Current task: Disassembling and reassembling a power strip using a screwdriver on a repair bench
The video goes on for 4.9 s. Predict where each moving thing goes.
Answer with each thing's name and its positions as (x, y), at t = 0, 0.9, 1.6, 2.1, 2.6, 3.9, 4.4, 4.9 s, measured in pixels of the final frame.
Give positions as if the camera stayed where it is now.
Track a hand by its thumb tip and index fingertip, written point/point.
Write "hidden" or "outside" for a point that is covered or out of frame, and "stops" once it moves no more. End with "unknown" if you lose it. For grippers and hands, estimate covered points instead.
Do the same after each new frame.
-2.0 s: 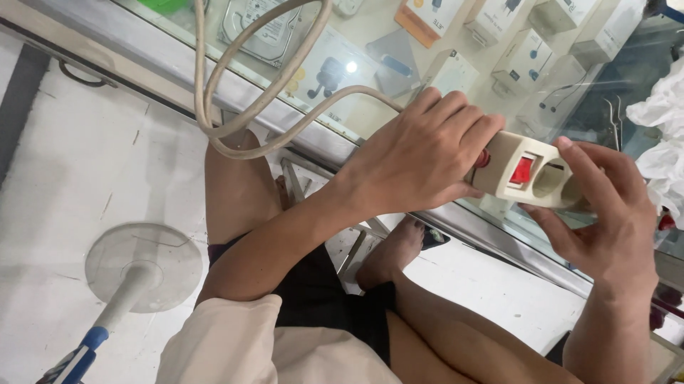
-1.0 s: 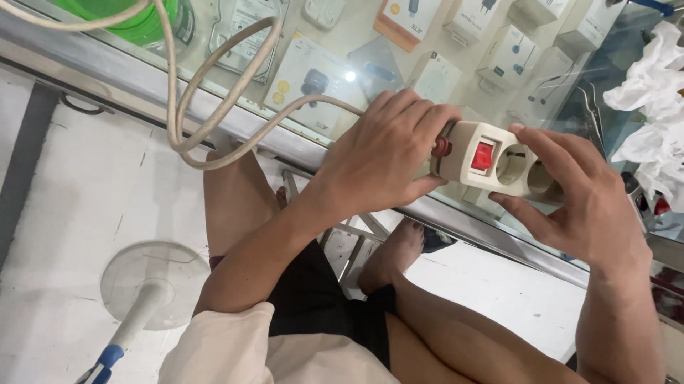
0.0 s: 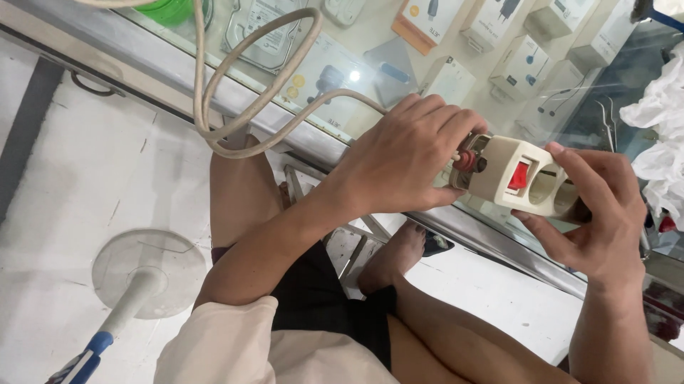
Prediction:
white power strip with red switch: (540, 183) (543, 195) (545, 202) (517, 189) (408, 88) (415, 43) stops
white plug on cord: hidden hidden hidden hidden outside outside (649, 154) (677, 184)
black screwdriver: hidden hidden (625, 203) (625, 203) (625, 203) (625, 203) (640, 230) (635, 221)
left hand: (462, 197)/(475, 134) (480, 205)/(490, 137) (530, 243)/(495, 160) (505, 209)/(484, 156) (380, 62)/(340, 52) (679, 150)/(682, 139) (598, 161)/(602, 156) (627, 179)/(669, 172)
right hand: (522, 209)/(560, 149) (527, 205)/(556, 155) (521, 213)/(568, 168) (509, 213)/(569, 143) (505, 206)/(581, 112) outside (659, 252)/(673, 231) unknown

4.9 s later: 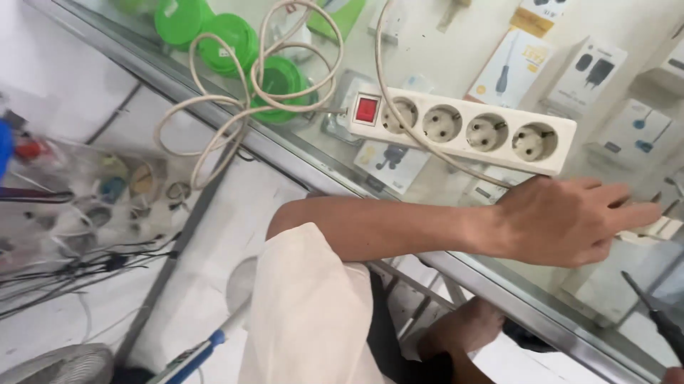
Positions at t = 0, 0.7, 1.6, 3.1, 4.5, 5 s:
white plug on cord: (654, 226) (548, 203) (566, 203) (554, 197) (534, 203) (537, 201)
black screwdriver: (611, 279) (586, 267) (568, 226) hidden hidden hidden
left hand: (600, 224)/(634, 215) (504, 207)/(511, 211) (524, 219)/(518, 218) (526, 221)/(512, 222) (502, 223)/(502, 221) (504, 221)/(503, 218)

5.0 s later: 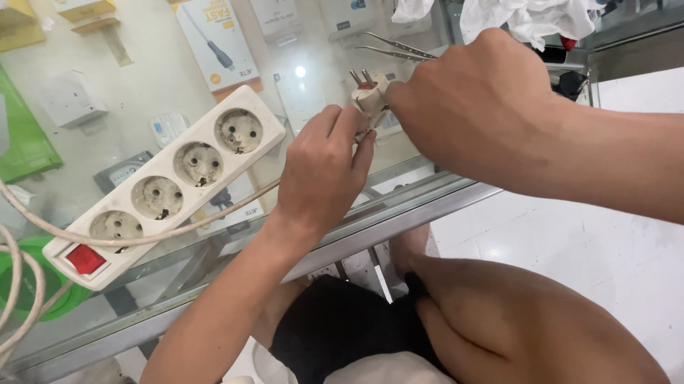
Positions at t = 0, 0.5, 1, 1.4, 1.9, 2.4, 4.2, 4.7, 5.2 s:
white plug on cord: (370, 98) (366, 104) (371, 100) (368, 101) (370, 102) (366, 104) (354, 94) stops
black screwdriver: hidden hidden (388, 111) (394, 110) (411, 112) (394, 113) hidden (374, 115) (395, 116)
left hand: (363, 133)/(357, 132) (362, 137)/(349, 139) (362, 133)/(350, 134) (360, 132)/(349, 132) (359, 134)/(351, 131) (356, 135)/(346, 131) (374, 279)/(372, 268) unknown
right hand: (452, 105)/(445, 126) (420, 104)/(434, 108) (458, 107)/(456, 125) (459, 102)/(471, 149) (437, 126)/(479, 138) (409, 115)/(463, 110) (448, 115)/(429, 109) (429, 115)/(417, 122) (404, 124)/(432, 124)

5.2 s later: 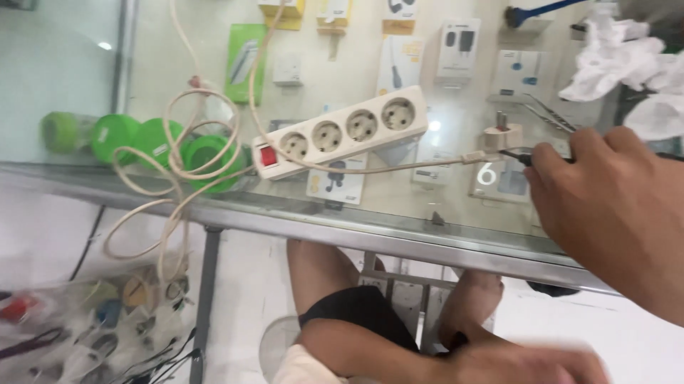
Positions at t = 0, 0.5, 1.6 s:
white plug on cord: (501, 139) (496, 138) (502, 153)
black screwdriver: (529, 159) (552, 153) (547, 156)
right hand: (534, 168)/(560, 178) (579, 163)/(556, 152) (544, 149)/(541, 158)

